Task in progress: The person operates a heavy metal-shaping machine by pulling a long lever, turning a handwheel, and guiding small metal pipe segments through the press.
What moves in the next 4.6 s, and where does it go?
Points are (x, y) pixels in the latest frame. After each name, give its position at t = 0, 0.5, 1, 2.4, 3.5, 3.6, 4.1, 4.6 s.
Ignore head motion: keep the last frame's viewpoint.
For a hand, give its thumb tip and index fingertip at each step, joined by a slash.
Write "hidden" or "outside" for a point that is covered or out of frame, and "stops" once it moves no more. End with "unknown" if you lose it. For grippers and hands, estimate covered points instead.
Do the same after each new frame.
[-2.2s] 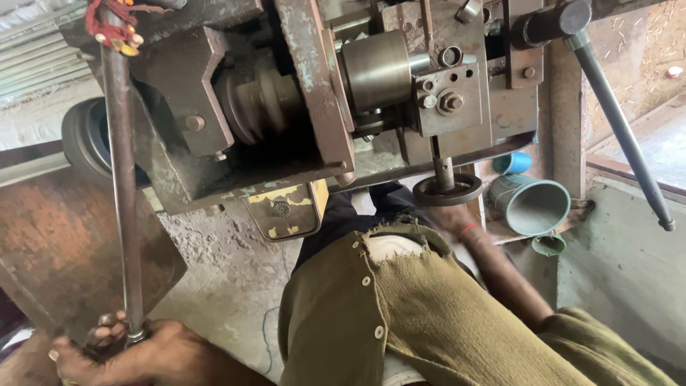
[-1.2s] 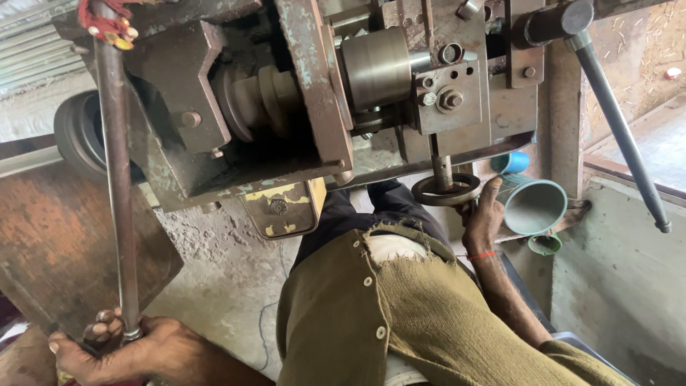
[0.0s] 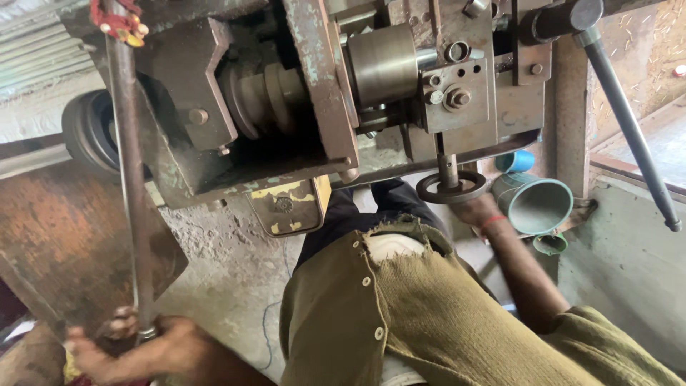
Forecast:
left hand: (109, 333)/(80, 324) (66, 352)/(65, 325) (63, 354)/(61, 323) (71, 352)/(64, 341) (75, 359)/(68, 328) (95, 349)/(67, 334) (110, 341)/(75, 332) (83, 356)/(72, 338)
right hand: (441, 195)/(438, 190) (426, 201)/(427, 202) (499, 182)/(464, 199) (431, 200)/(424, 195) (502, 182)/(464, 196) (503, 181)/(466, 199) (451, 194)/(444, 196) (445, 194)/(441, 191)

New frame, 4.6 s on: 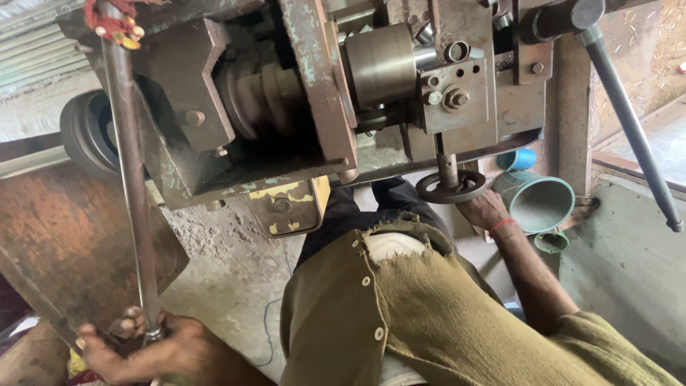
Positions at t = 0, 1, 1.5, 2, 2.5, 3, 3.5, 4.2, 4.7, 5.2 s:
left hand: (84, 354)/(73, 336) (71, 347)/(80, 324) (66, 347)/(84, 329) (67, 347)/(71, 328) (70, 356)/(65, 328) (93, 348)/(67, 332) (76, 355)/(71, 326) (108, 328)/(72, 328) (98, 340)/(74, 334) (76, 351)/(70, 327)
right hand: (446, 193)/(442, 190) (504, 182)/(468, 190) (489, 183)/(465, 206) (466, 208)/(455, 211) (427, 203)/(422, 202) (449, 200)/(440, 209) (506, 183)/(467, 194) (445, 187)/(445, 193) (445, 191)/(441, 190) (437, 199)/(438, 191)

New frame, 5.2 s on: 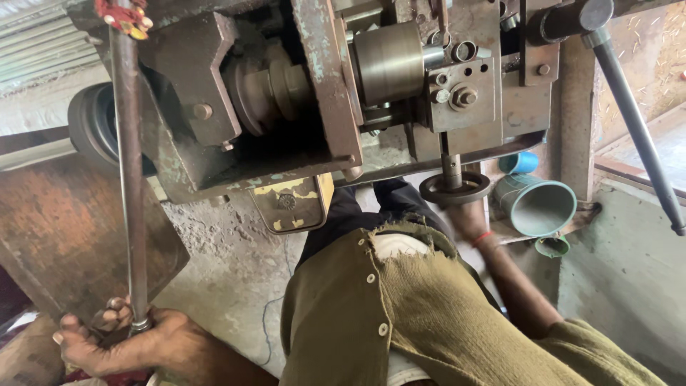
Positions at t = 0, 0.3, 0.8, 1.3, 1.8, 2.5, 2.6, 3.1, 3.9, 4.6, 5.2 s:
left hand: (79, 344)/(73, 320) (118, 322)/(76, 329) (88, 356)/(76, 323) (131, 319)/(80, 323) (105, 337)/(95, 327) (80, 344)/(75, 318) (76, 345)/(74, 318) (76, 341)/(82, 320) (76, 350)/(75, 321) (71, 341)/(77, 322) (75, 343)/(80, 322)
right hand: (441, 199)/(441, 192) (491, 186)/(465, 197) (515, 182)/(474, 196) (430, 200)/(433, 205) (442, 197)/(430, 193) (435, 207)/(431, 208) (459, 198)/(448, 209) (513, 181)/(477, 204) (456, 210)/(449, 212) (471, 197)/(465, 188) (511, 183)/(472, 195)

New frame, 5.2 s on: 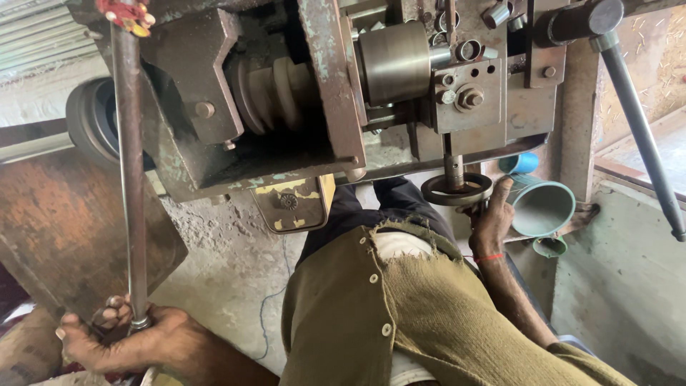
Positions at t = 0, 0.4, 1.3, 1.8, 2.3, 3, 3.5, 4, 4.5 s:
left hand: (70, 341)/(75, 319) (75, 342)/(81, 320) (84, 342)/(86, 320) (67, 340)/(75, 322) (67, 336)/(78, 321) (84, 341)/(75, 322) (83, 348)/(89, 326) (110, 326)/(76, 324) (94, 332)/(73, 317)
right hand: (511, 183)/(471, 194) (512, 180)/(474, 197) (453, 194)/(451, 191) (439, 198)/(442, 194) (512, 182)/(474, 192) (429, 193)/(430, 201) (453, 193)/(444, 192) (467, 195)/(464, 186) (504, 183)/(472, 188)

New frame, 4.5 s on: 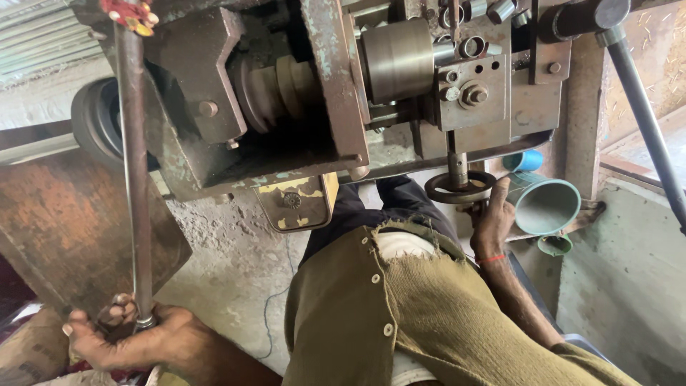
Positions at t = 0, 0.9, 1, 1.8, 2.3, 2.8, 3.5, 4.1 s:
left hand: (97, 334)/(76, 319) (77, 347)/(69, 324) (93, 340)/(71, 328) (89, 338)/(67, 327) (94, 340)/(78, 320) (95, 332)/(77, 323) (65, 340)/(82, 317) (71, 341)/(78, 320)
right hand: (506, 181)/(473, 186) (442, 190)/(441, 195) (468, 191)/(461, 192) (465, 198)/(460, 191) (500, 182)/(473, 193) (515, 174)/(484, 200) (447, 209)/(441, 210) (469, 195)/(463, 191)

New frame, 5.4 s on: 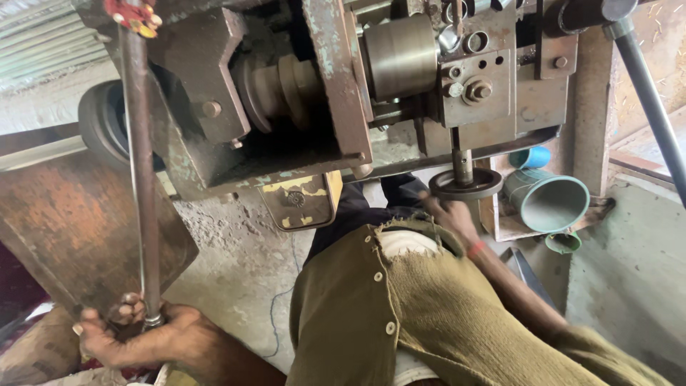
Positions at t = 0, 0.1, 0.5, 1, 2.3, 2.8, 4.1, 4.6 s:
right hand: (437, 197)/(439, 202) (448, 193)/(448, 197) (439, 200)/(437, 199) (473, 199)/(466, 193) (441, 196)/(440, 197) (439, 203)/(442, 203) (524, 179)/(482, 190) (441, 199)/(440, 203)

